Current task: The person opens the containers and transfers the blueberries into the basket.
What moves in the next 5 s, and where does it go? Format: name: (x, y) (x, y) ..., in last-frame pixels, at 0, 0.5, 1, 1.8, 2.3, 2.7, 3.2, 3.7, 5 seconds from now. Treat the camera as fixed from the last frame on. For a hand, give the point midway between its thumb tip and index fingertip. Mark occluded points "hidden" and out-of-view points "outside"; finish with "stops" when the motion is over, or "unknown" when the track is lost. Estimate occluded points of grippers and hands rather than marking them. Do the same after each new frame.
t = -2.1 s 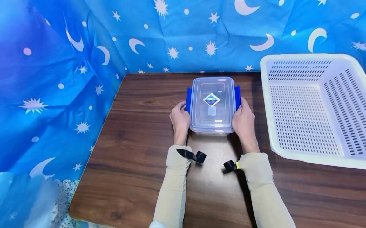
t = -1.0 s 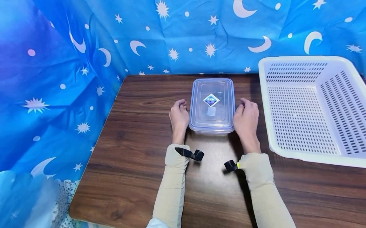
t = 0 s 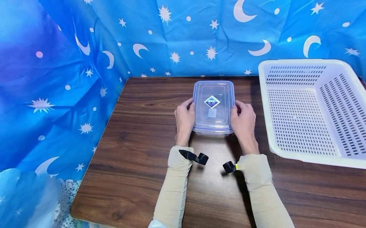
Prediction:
clear plastic lid with diamond label: (213, 106) (214, 105) (214, 103) (208, 101) (199, 101) (189, 102) (178, 104) (164, 106) (159, 119)
left hand: (191, 100) (191, 99) (191, 97) (184, 94) (176, 95) (166, 96) (154, 99) (140, 102) (140, 113)
right hand: (234, 103) (234, 102) (235, 100) (228, 97) (219, 97) (208, 98) (195, 100) (180, 103) (170, 118)

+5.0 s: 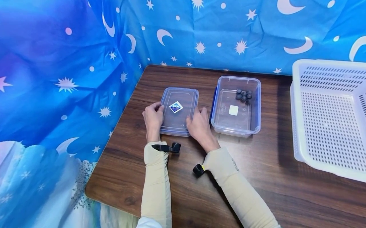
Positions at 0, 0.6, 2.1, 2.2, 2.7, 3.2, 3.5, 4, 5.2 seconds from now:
left hand: (159, 103) (160, 105) (209, 97) (212, 98) (215, 100) stops
right hand: (189, 111) (190, 113) (226, 90) (230, 89) (243, 91) (239, 93) (237, 95) (239, 99) (238, 95)

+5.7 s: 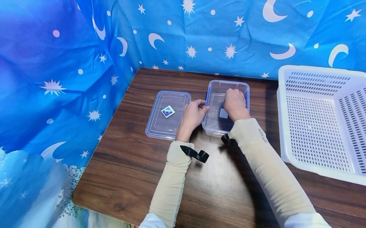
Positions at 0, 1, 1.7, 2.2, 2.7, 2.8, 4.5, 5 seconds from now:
blueberry: hidden (226, 98) (252, 86) (276, 82) (296, 86) (301, 86) (299, 107) (298, 108)
right hand: (227, 99) (224, 95) (250, 82) (273, 79) (293, 81) (299, 83) (298, 104) (298, 106)

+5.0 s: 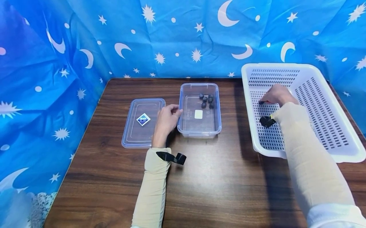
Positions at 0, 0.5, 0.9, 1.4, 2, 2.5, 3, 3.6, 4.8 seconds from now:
right hand: (261, 100) (262, 85) (254, 76) (237, 74) (216, 81) (207, 89) (202, 99) (201, 100) (200, 102)

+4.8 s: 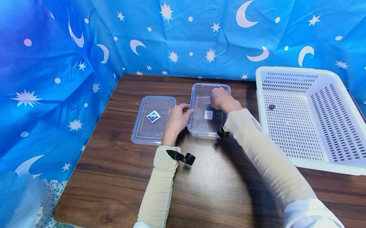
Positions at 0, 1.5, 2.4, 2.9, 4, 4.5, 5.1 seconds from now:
blueberry: hidden (228, 91) (263, 81) (276, 85) (282, 106) stops
right hand: (212, 102) (227, 89) (263, 78) (276, 83) (283, 106) (286, 106) (282, 95)

